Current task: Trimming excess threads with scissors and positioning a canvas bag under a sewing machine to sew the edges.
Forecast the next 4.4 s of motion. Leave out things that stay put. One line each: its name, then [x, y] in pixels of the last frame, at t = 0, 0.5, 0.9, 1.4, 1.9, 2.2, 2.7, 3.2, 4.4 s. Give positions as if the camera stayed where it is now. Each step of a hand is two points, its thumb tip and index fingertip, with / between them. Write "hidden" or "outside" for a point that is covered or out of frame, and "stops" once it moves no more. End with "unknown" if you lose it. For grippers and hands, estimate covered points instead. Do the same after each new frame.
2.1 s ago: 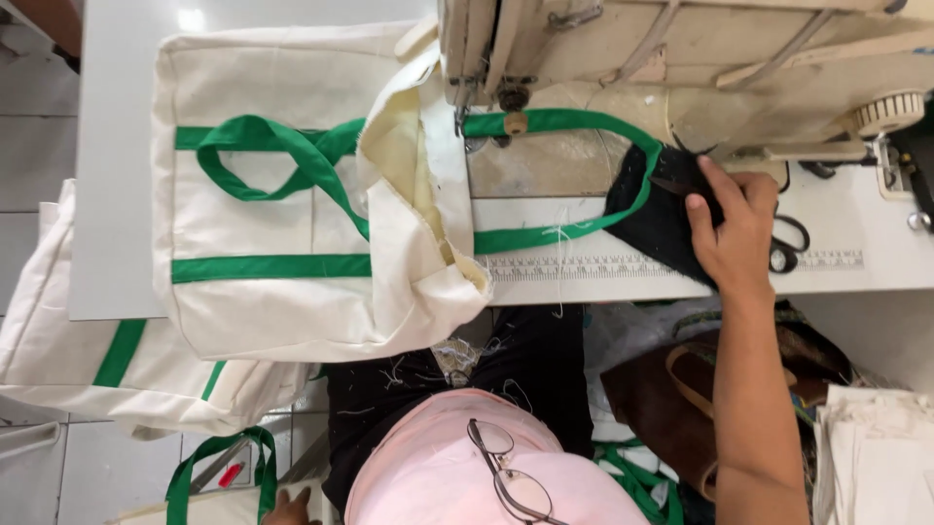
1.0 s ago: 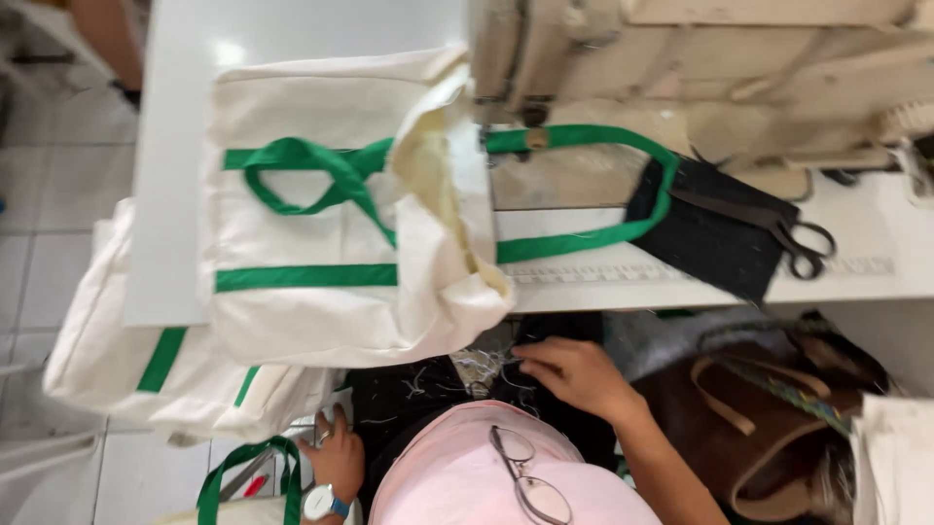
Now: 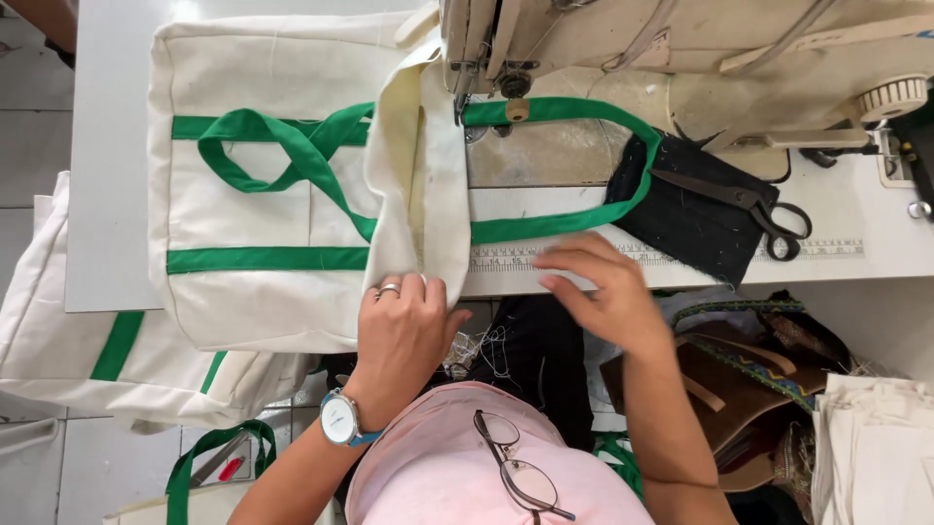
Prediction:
white canvas tote bag with green handles: [306, 190] [306, 183] [302, 173] [297, 121] [293, 61] [311, 60] [289, 140] [285, 146] [261, 169]
left hand: [463, 317]/[432, 293] [497, 284]/[483, 229] [449, 275]/[461, 227] [441, 216]/[454, 180] [439, 144]/[428, 112] [374, 105]/[357, 58] [220, 165]/[259, 134] [283, 137]/[306, 103] [352, 333]/[304, 357]
right hand: [539, 284]/[528, 272] [472, 276]/[467, 266] [468, 265]/[465, 260] [459, 210]/[459, 210] [459, 153]/[458, 157] [463, 155]/[463, 156] [467, 154]/[461, 150] [469, 229]/[470, 219] [371, 290]/[365, 276]

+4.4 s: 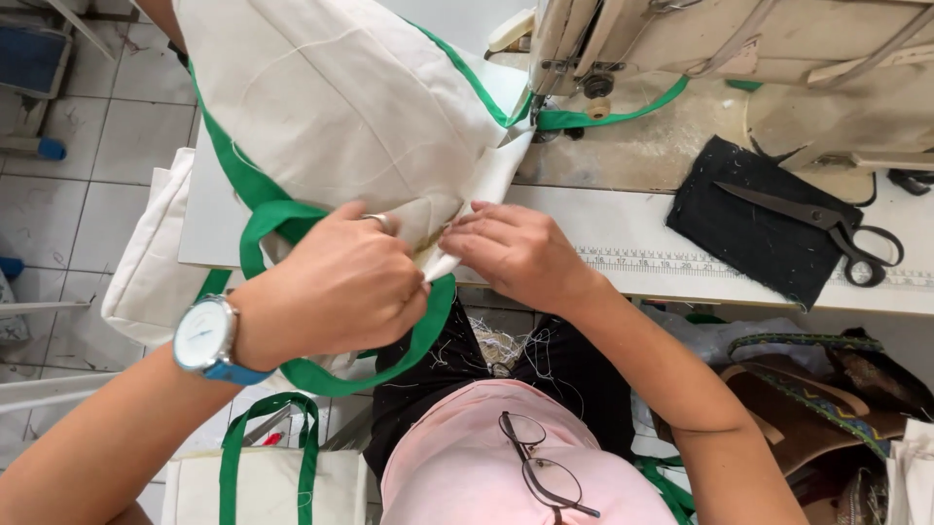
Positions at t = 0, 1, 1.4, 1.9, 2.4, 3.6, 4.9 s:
white canvas tote bag with green handles: [358, 146] [358, 128] [356, 140] [374, 127] [367, 126] [374, 92] [378, 20]
left hand: [423, 294]/[379, 311] [518, 213]/[538, 212] [491, 246]/[524, 250] [508, 101]/[523, 83] [475, 225]/[531, 207] [514, 189]/[524, 160] [475, 65]/[461, 46]
right hand: [444, 259]/[440, 245] [496, 290]/[494, 291] [515, 281]/[507, 277] [516, 272]/[509, 276] [511, 258]/[507, 249] [527, 211]/[526, 213] [536, 149]/[529, 148]

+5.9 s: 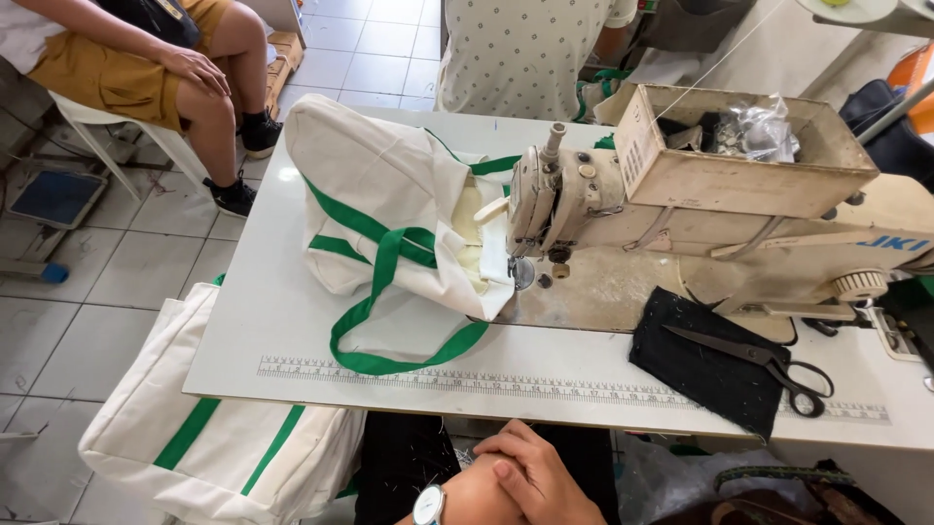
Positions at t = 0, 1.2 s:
right hand: [497, 458]/[474, 449] [468, 412]/[473, 416]

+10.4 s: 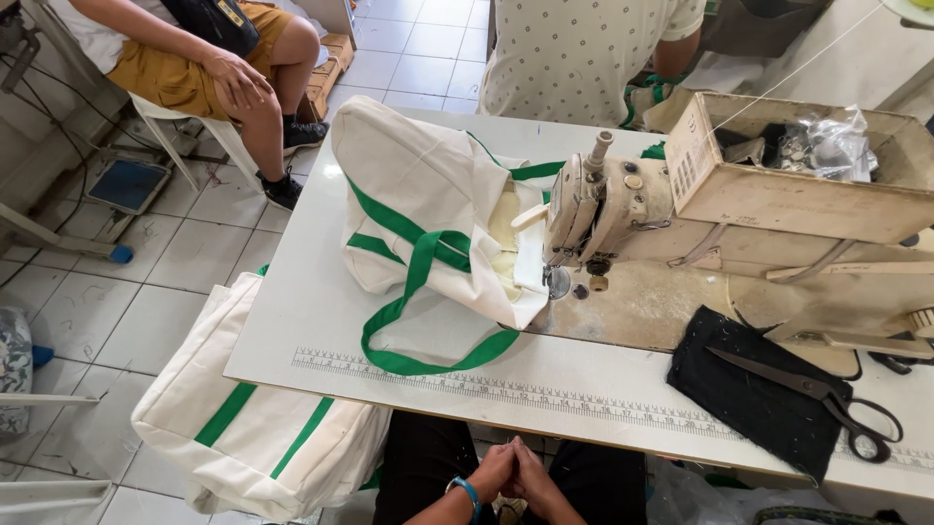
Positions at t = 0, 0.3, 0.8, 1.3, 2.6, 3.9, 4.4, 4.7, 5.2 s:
white canvas tote bag with green handles: [435, 207] [435, 207] [435, 207] [427, 211] [400, 303] [408, 301] [398, 296] [409, 288] [406, 285]
left hand: [520, 437]/[523, 459] [519, 435]/[527, 457] [484, 516]/outside [476, 304]/[491, 294] [525, 460]/[501, 449] [476, 267]/[481, 262] [467, 271]/[468, 278] [481, 301]/[487, 299] [537, 343]/[548, 324]
right hand: [455, 519]/[454, 498] [472, 485]/[469, 469] outside/[499, 516] [511, 344]/[512, 322] [547, 382]/[528, 349] [653, 318]/[524, 227] [564, 317]/[447, 234] [549, 369]/[528, 324] [546, 379]/[527, 361]

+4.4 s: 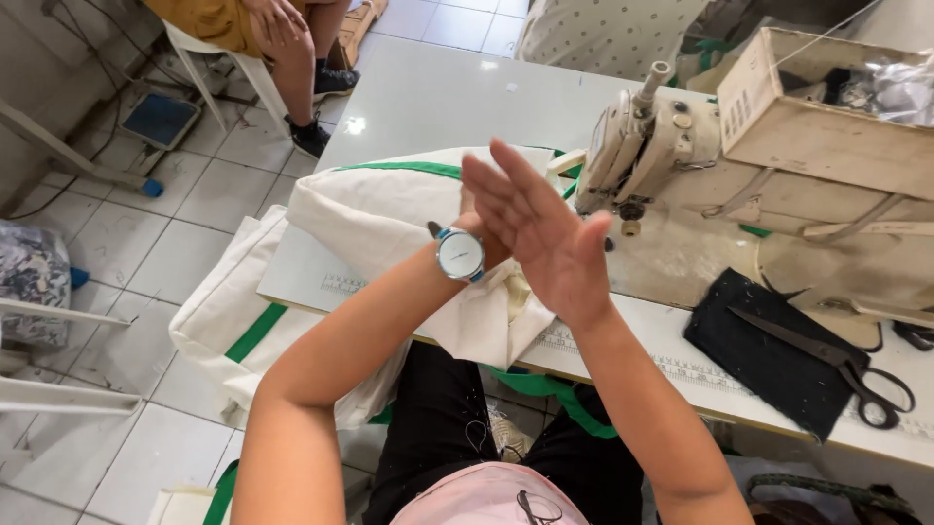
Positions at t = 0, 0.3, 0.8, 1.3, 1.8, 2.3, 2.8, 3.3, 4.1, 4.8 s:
white canvas tote bag with green handles: [423, 241] [434, 234] [431, 229] [433, 230] [434, 231] [429, 220] [437, 193] [435, 250] [442, 238] [438, 252]
left hand: [498, 214]/[498, 221] [508, 246]/[513, 244] [559, 292]/[571, 276] [554, 286]/[559, 273] [546, 300]/[553, 270] [542, 268]/[548, 248] [544, 239]/[549, 222] [484, 446]/[477, 414] [558, 272]/[573, 267] [513, 253]/[508, 252]
right hand: [612, 223]/[496, 150] [571, 312]/[555, 267] [565, 325]/[548, 307] [554, 318]/[549, 306] [568, 318]/[562, 316] [580, 296]/[561, 289] [586, 277]/[564, 263] [592, 284]/[573, 280] [557, 321]/[545, 308] [571, 302]/[571, 268]

